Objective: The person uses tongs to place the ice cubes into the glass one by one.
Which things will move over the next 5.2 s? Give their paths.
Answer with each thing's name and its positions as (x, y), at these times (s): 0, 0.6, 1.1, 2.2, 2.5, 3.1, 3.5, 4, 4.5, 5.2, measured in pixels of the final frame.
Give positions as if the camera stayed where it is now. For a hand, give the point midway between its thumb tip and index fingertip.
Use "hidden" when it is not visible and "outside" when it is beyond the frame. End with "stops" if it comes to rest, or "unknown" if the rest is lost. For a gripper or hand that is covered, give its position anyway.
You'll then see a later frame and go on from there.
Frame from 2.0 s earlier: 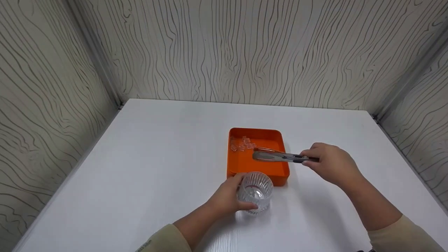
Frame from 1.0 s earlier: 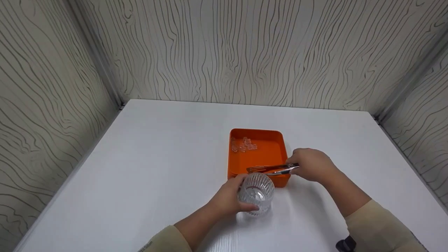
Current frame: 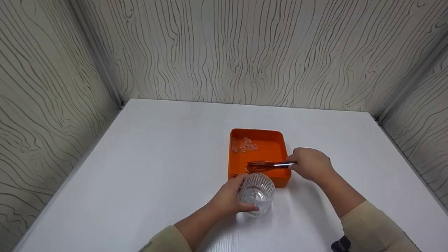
metal tongs: (280, 165) (279, 163) (277, 163) (281, 160) (284, 157) (287, 162) (291, 175) (290, 176) (291, 172) (291, 166)
clear ice cube: hidden (250, 165) (248, 163) (252, 158) (252, 153) (253, 161) (256, 177) hidden hidden hidden
right hand: (294, 174) (292, 173) (290, 171) (296, 169) (298, 167) (303, 171) (305, 182) (305, 185) (305, 181) (305, 177)

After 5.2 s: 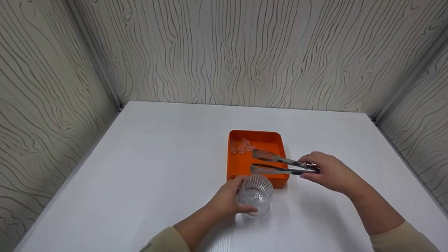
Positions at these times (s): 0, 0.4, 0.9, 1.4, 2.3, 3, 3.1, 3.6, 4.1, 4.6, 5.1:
metal tongs: (289, 167) (290, 164) (289, 156) (288, 149) (285, 149) (283, 149) (283, 149) (283, 150) (285, 151) (290, 147) (290, 150)
right hand: (303, 177) (303, 176) (301, 168) (299, 161) (292, 160) (291, 160) (291, 160) (291, 160) (293, 160) (298, 158) (299, 161)

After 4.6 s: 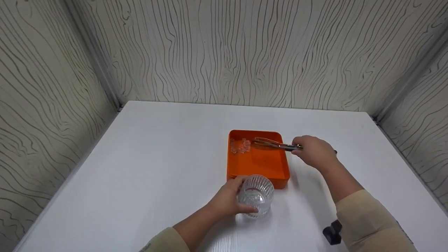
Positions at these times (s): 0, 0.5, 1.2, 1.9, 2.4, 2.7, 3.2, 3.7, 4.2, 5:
metal tongs: (290, 147) (290, 151) (291, 165) (292, 177) (291, 179) (291, 176) (292, 161) (289, 154) (282, 152) (279, 152)
clear ice cube: (255, 142) (254, 147) (254, 165) (254, 180) hidden hidden hidden hidden hidden hidden
right hand: (298, 158) (299, 161) (304, 175) (305, 186) (306, 188) (306, 184) (305, 170) (295, 162) (288, 158) (287, 161)

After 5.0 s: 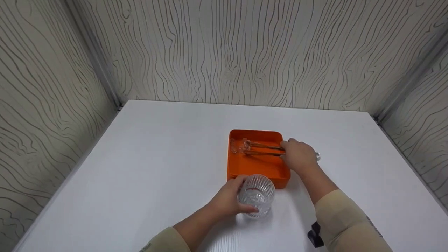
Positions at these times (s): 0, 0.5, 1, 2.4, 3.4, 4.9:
metal tongs: (279, 152) (277, 152) (280, 153) (295, 150) (299, 170) (304, 168)
clear ice cube: (248, 148) (247, 150) (249, 151) (259, 145) (258, 169) hidden
right hand: (287, 161) (286, 162) (287, 162) (304, 161) (311, 181) (316, 177)

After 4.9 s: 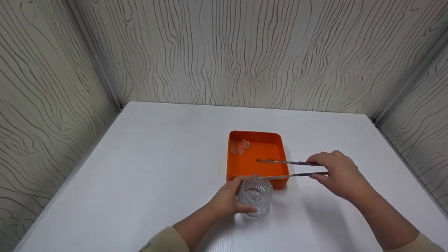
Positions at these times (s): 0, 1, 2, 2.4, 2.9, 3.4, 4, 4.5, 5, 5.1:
metal tongs: (302, 169) (288, 153) (276, 152) (272, 153) (270, 155) (272, 155) (277, 151) (284, 150) (287, 151) (287, 152)
clear ice cube: (241, 151) (241, 151) (241, 151) (241, 151) (240, 152) (241, 153) (244, 149) (249, 145) stops
right hand: (314, 177) (299, 161) (285, 159) (282, 159) (279, 161) (281, 162) (286, 158) (294, 158) (297, 159) (297, 160)

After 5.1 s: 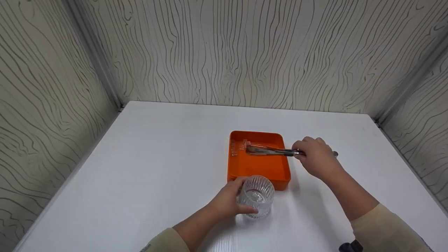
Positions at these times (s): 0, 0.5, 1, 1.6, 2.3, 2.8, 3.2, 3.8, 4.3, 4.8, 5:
metal tongs: (289, 153) (293, 159) (297, 172) (296, 181) (296, 181) (296, 169) (293, 161) (288, 151) (282, 147) (279, 148) (276, 148)
clear ice cube: (250, 149) (251, 160) (255, 175) (254, 187) hidden hidden hidden hidden hidden hidden hidden
right hand: (299, 161) (303, 168) (309, 182) (309, 189) (308, 188) (308, 178) (304, 170) (297, 160) (292, 157) (289, 155) (286, 156)

